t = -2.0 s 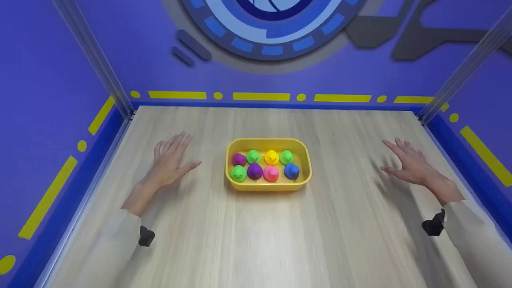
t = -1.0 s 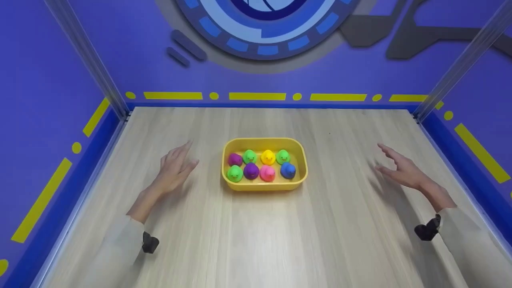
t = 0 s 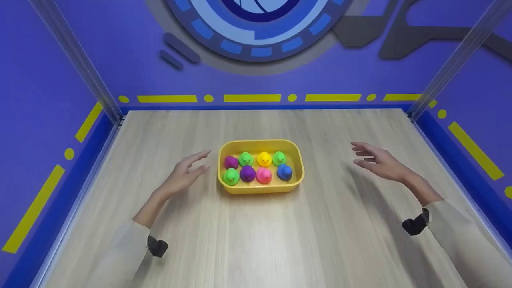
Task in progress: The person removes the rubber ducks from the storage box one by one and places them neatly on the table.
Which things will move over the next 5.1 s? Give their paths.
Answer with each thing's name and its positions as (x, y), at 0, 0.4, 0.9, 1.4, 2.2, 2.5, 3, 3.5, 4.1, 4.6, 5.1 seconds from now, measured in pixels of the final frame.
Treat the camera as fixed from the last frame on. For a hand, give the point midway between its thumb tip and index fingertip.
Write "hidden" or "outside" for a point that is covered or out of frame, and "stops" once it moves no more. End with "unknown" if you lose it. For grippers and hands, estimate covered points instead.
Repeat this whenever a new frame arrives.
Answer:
left hand: (213, 161) (223, 165) (225, 168) stops
right hand: (354, 155) (340, 152) (322, 147) (305, 148) (290, 151) (281, 150) (255, 151) (238, 161) (233, 166) (233, 166) (238, 166)

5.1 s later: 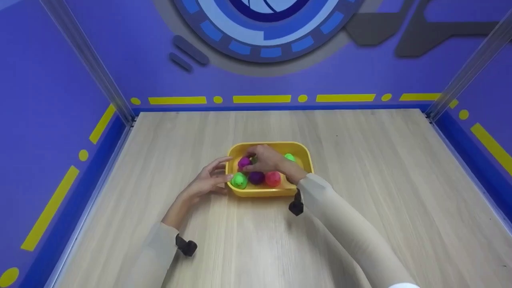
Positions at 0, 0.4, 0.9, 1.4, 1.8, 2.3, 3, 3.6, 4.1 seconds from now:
magenta rubber duck: (244, 163) (250, 157) (256, 155) (264, 151) (271, 151) (285, 149) (311, 144) (334, 153) (327, 158)
right hand: (246, 169) (250, 162) (256, 160) (263, 158) (268, 158) (282, 156) (311, 150) (333, 157) (328, 161)

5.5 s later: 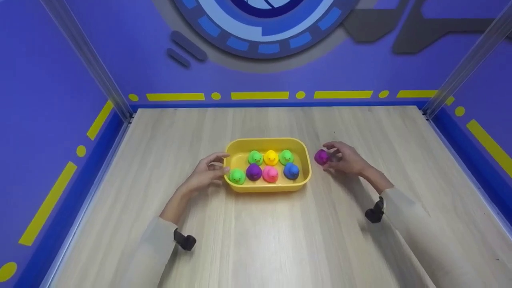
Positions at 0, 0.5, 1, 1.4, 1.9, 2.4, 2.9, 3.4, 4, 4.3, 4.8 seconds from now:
green rubber duck: (237, 176) (237, 176) (237, 176) (237, 176) (237, 176) (237, 176) (237, 176) (238, 178) (240, 176) (241, 170) (250, 166)
right hand: (327, 159) (339, 146) (326, 136) (297, 147) (261, 161) (244, 176) (240, 180) (239, 182) (241, 179) (243, 174) (253, 171)

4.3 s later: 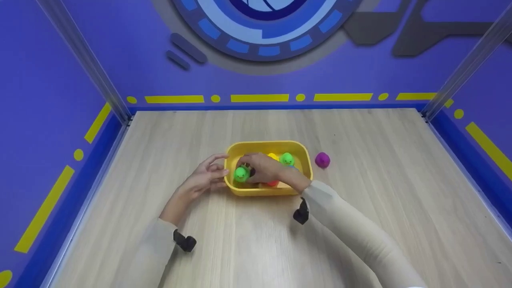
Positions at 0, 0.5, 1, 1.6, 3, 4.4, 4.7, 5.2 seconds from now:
green rubber duck: (242, 174) (251, 170) (267, 168) (291, 165) (328, 161) (345, 171) (343, 168) (339, 162)
right hand: (244, 178) (254, 175) (270, 174) (293, 170) (330, 168) (348, 176) (347, 172) (343, 165)

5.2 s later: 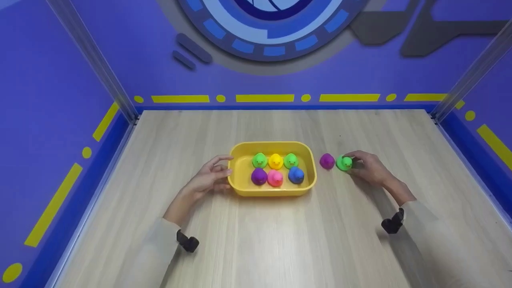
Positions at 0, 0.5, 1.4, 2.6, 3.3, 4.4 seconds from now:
right hand: (348, 167) (347, 166) (364, 167) (302, 147) (271, 152) (260, 166)

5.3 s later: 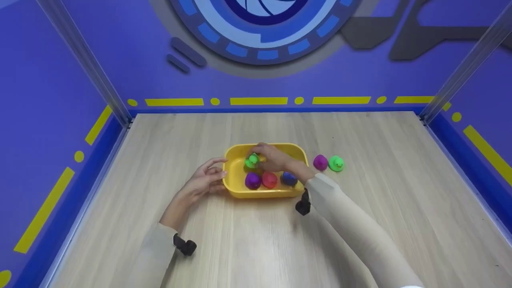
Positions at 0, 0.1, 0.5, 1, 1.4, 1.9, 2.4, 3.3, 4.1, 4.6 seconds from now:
green rubber duck: (252, 161) (253, 161) (258, 156) (270, 151) (279, 149) (290, 150) (310, 153) (346, 153) (354, 157) (360, 159)
right hand: (255, 166) (255, 166) (260, 162) (269, 156) (279, 153) (290, 154) (310, 157) (346, 158) (355, 162) (360, 163)

